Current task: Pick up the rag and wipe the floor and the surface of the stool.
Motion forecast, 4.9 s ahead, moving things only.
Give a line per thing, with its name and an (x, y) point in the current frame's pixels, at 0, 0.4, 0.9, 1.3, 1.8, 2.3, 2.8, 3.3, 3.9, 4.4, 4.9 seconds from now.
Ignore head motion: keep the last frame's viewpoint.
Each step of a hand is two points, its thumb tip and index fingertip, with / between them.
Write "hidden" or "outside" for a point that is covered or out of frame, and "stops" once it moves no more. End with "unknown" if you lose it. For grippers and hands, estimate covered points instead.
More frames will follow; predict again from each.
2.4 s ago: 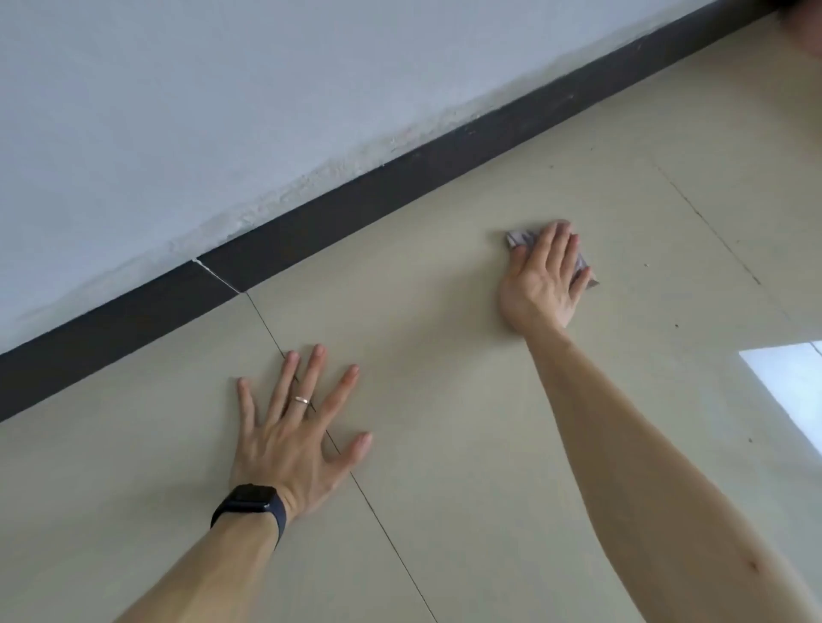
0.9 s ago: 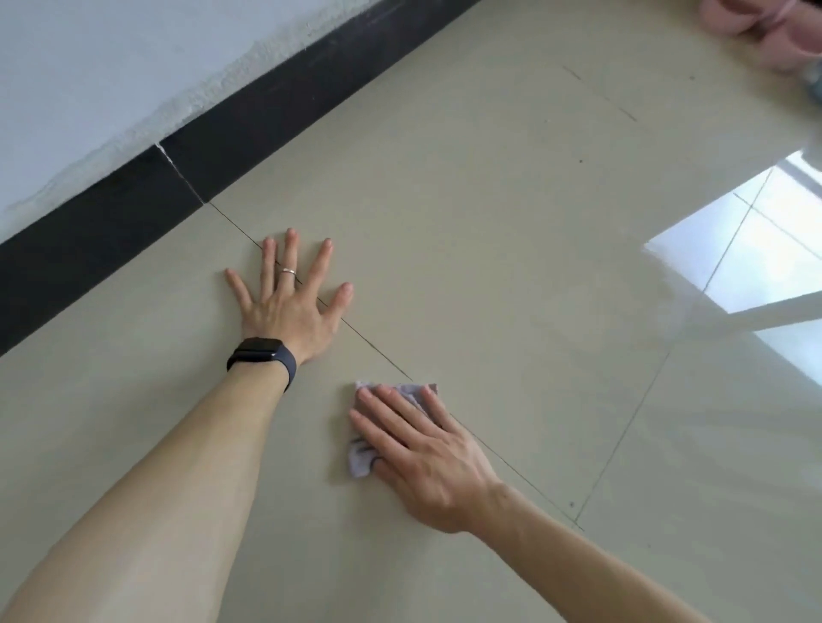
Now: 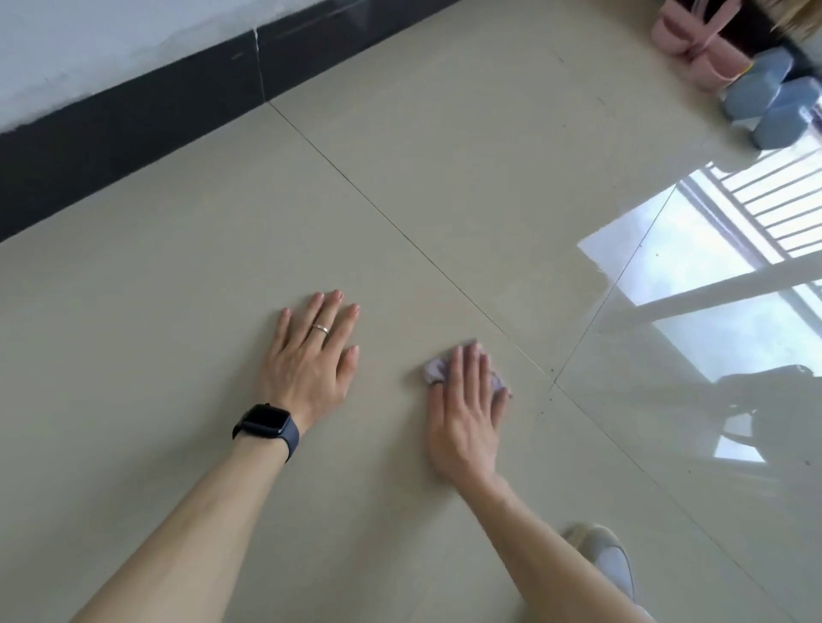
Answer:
small grey-lilac rag: (465, 374) (476, 318) (377, 238) (361, 160) (288, 110) (370, 164) (486, 329) (465, 399) (461, 406) (368, 373) (310, 289)
left hand: (346, 346)/(345, 309) (303, 367)/(306, 330) (195, 315)/(156, 263) (191, 312)/(152, 262) (192, 316)/(149, 263) (190, 311)/(144, 260) (195, 317)/(148, 264) (308, 452)/(305, 395) (246, 488)/(246, 429) outside outside
right hand: (442, 380)/(463, 343) (451, 315)/(477, 291) (350, 246)/(368, 212) (336, 160)/(357, 137) (251, 113)/(286, 91) (347, 176)/(363, 149) (458, 329)/(481, 302) (444, 407)/(457, 366) (430, 411)/(451, 373) (334, 382)/(357, 341) (275, 299)/(302, 263)

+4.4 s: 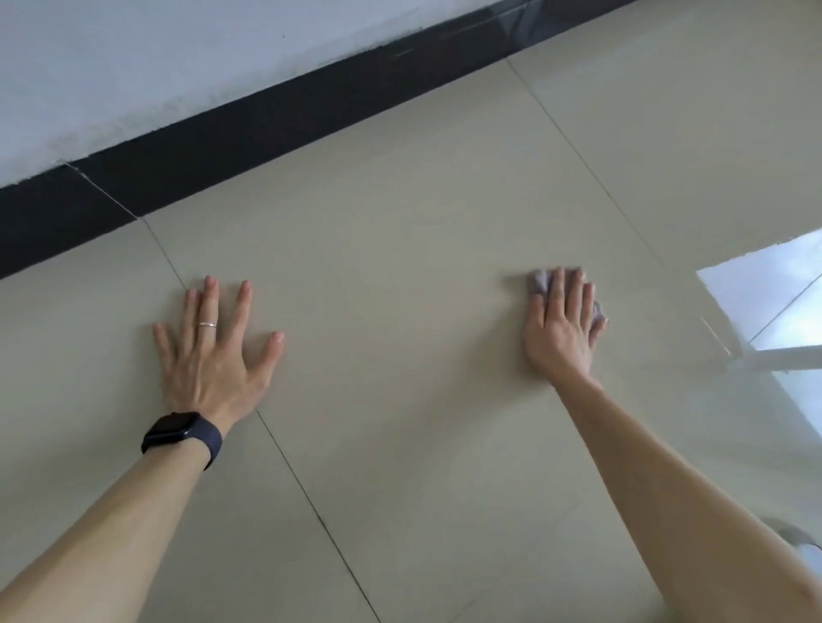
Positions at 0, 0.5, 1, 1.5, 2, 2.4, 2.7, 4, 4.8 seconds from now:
small grey-lilac rag: (565, 294) (525, 216) (476, 129) (386, 145) (427, 249) (392, 484) (394, 548) (280, 278) (63, 296)
left hand: (275, 336)/(244, 289) (269, 334)/(238, 284) (268, 332)/(237, 281) (267, 329)/(233, 278) (264, 329)/(233, 279) (280, 425)/(260, 378) (287, 516)/(268, 467) (15, 442)/outside (27, 442)/outside
right hand: (537, 295)/(556, 267) (497, 218)/(519, 194) (451, 124)/(480, 108) (370, 152)/(380, 123) (409, 266)/(417, 231) (395, 518)/(367, 477) (374, 589)/(360, 532) (254, 298)/(263, 256) (46, 336)/(47, 285)

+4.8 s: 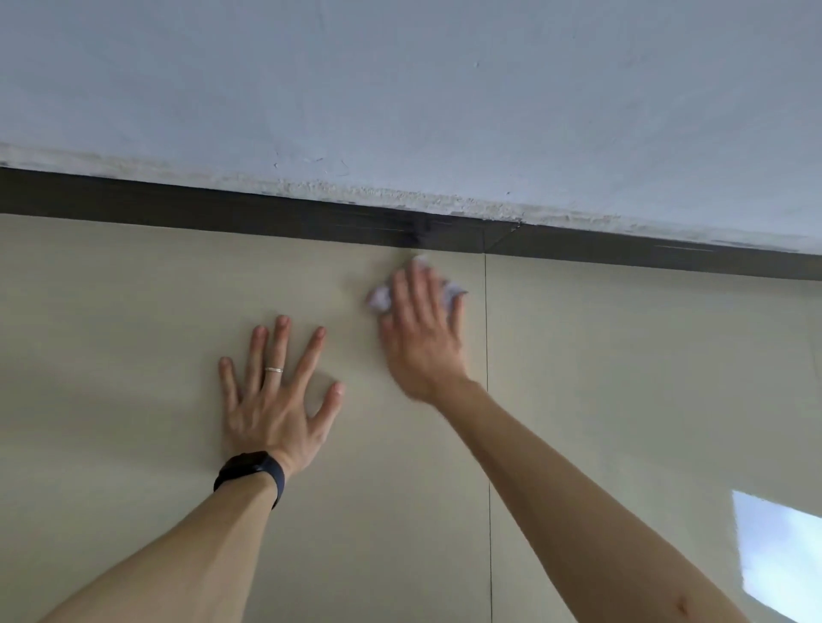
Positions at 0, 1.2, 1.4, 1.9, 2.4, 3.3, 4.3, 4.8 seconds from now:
small grey-lilac rag: (416, 292) (439, 567) (398, 622) outside (566, 534) outside (230, 620) (237, 489)
left hand: (333, 386)/(313, 331) (341, 385)/(321, 331) (339, 423)/(326, 374) outside/(359, 594) outside/(358, 593) (329, 603)/(373, 544) (192, 507)/(231, 454) (151, 409)/(175, 341)
right hand: (390, 315)/(405, 273) (404, 602)/(412, 547) outside/(374, 614) outside (527, 535)/(555, 497) outside outside/(213, 593) (213, 519)/(221, 465)

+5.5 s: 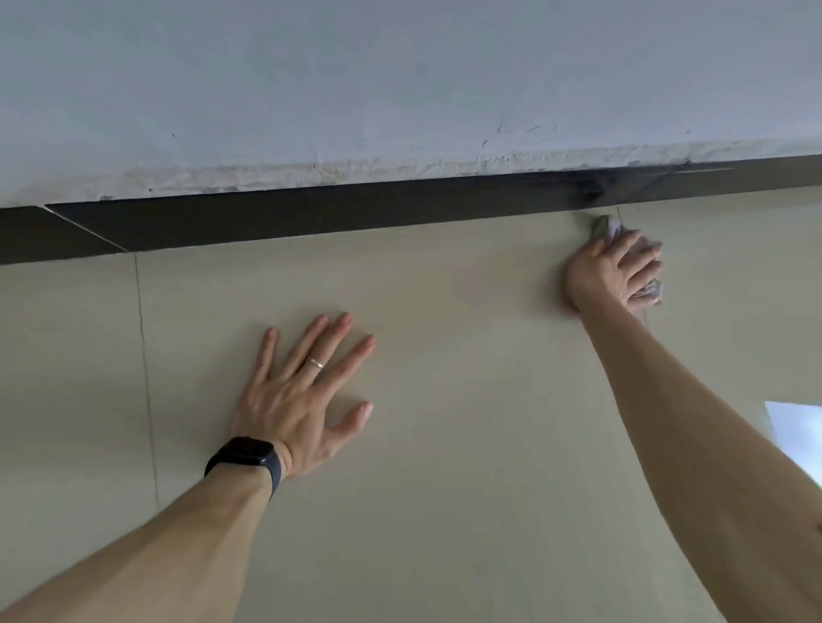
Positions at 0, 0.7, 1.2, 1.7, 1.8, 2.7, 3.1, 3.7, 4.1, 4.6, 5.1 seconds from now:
small grey-lilac rag: (631, 258) (499, 337) (469, 471) outside outside (310, 511) (382, 292) (369, 276) (149, 308) (157, 466) outside
left hand: (360, 403)/(363, 336) (364, 401)/(361, 330) (366, 402)/(366, 335) outside/(327, 574) outside/(329, 574) (74, 562)/(53, 491) (54, 475)/(6, 411) (59, 478)/(27, 410) (57, 474)/(22, 405) (58, 463)/(13, 400) outside
right hand: (608, 239)/(643, 233) (469, 361)/(481, 315) (434, 496)/(446, 446) outside outside (267, 543)/(282, 480) (348, 293)/(377, 259) (329, 257)/(385, 254) (139, 345)/(135, 290) (163, 508)/(130, 462) outside

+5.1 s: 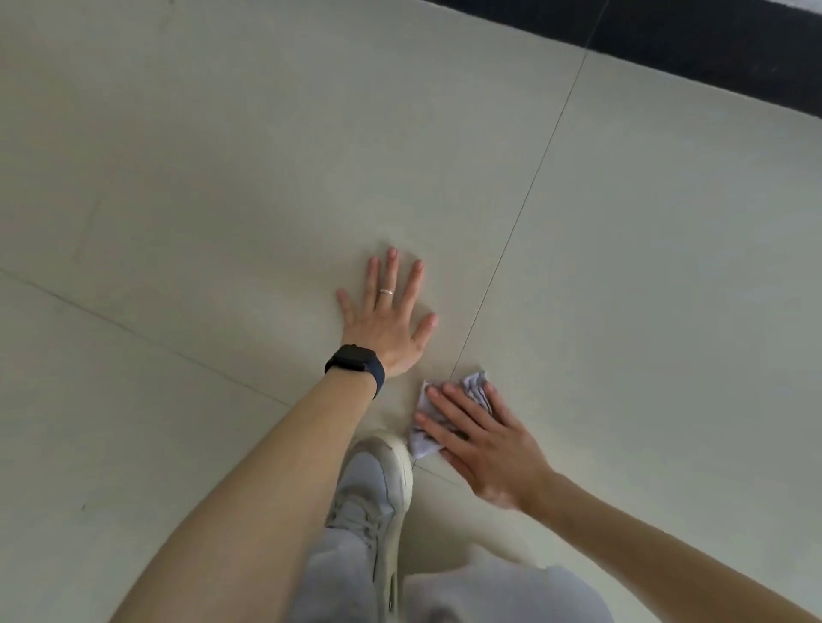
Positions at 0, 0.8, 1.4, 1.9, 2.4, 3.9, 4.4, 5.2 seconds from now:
small grey-lilac rag: (450, 411) (436, 353) (455, 228) (541, 138) (541, 67) (458, 253) (416, 289) (255, 248)
left hand: (430, 312)/(414, 260) (402, 316)/(410, 275) (380, 194)/(384, 143) (368, 115)/(368, 61) (361, 117)/(364, 67) (317, 263)/(324, 219) (234, 284)/(226, 239) (147, 306)/(127, 268)
right hand: (445, 450)/(424, 411) (433, 385)/(412, 351) (445, 254)/(439, 216) (513, 152)/(535, 115) (515, 73)/(550, 43) (429, 263)/(451, 225) (381, 293)/(411, 260) (242, 272)/(241, 235)

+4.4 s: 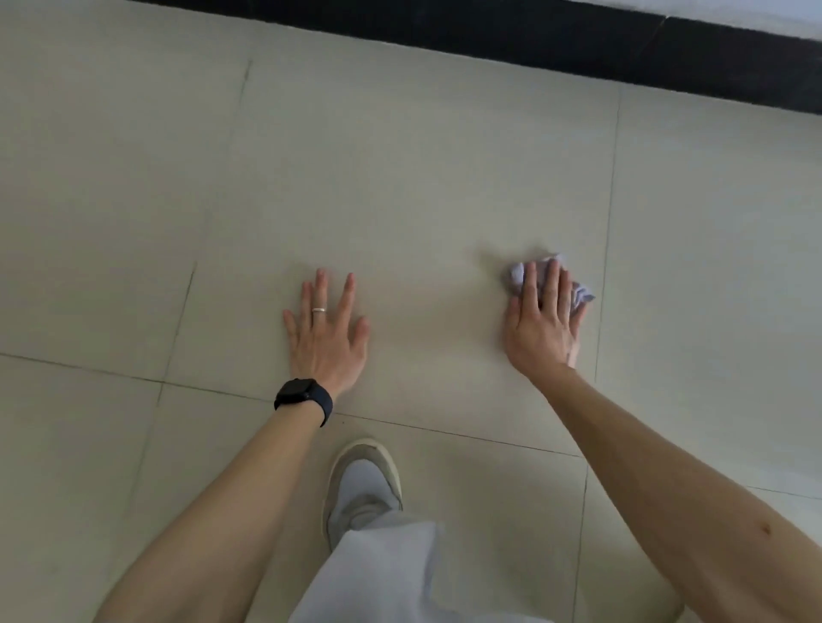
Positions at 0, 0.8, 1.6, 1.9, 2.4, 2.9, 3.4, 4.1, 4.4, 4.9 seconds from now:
small grey-lilac rag: (548, 283) (382, 278) (291, 248) (244, 337) (231, 250) (243, 231) (285, 183) (310, 157) (498, 154) (438, 134)
left hand: (361, 319)/(347, 276) (266, 362)/(235, 328) (210, 375)/(166, 348) (194, 385)/(162, 358) (171, 411)/(134, 386) (174, 375)/(143, 347) (199, 240)/(177, 207) (216, 174)/(195, 142) (221, 172)/(200, 142) (310, 190)/(293, 148)
right hand: (515, 293)/(532, 260) (373, 304)/(362, 269) (284, 274)/(268, 242) (252, 358)/(223, 335) (223, 280)/(210, 246) (234, 258)/(226, 223) (270, 208)/(266, 175) (301, 181)/(299, 152) (473, 165)/(497, 145) (417, 156)/(420, 130)

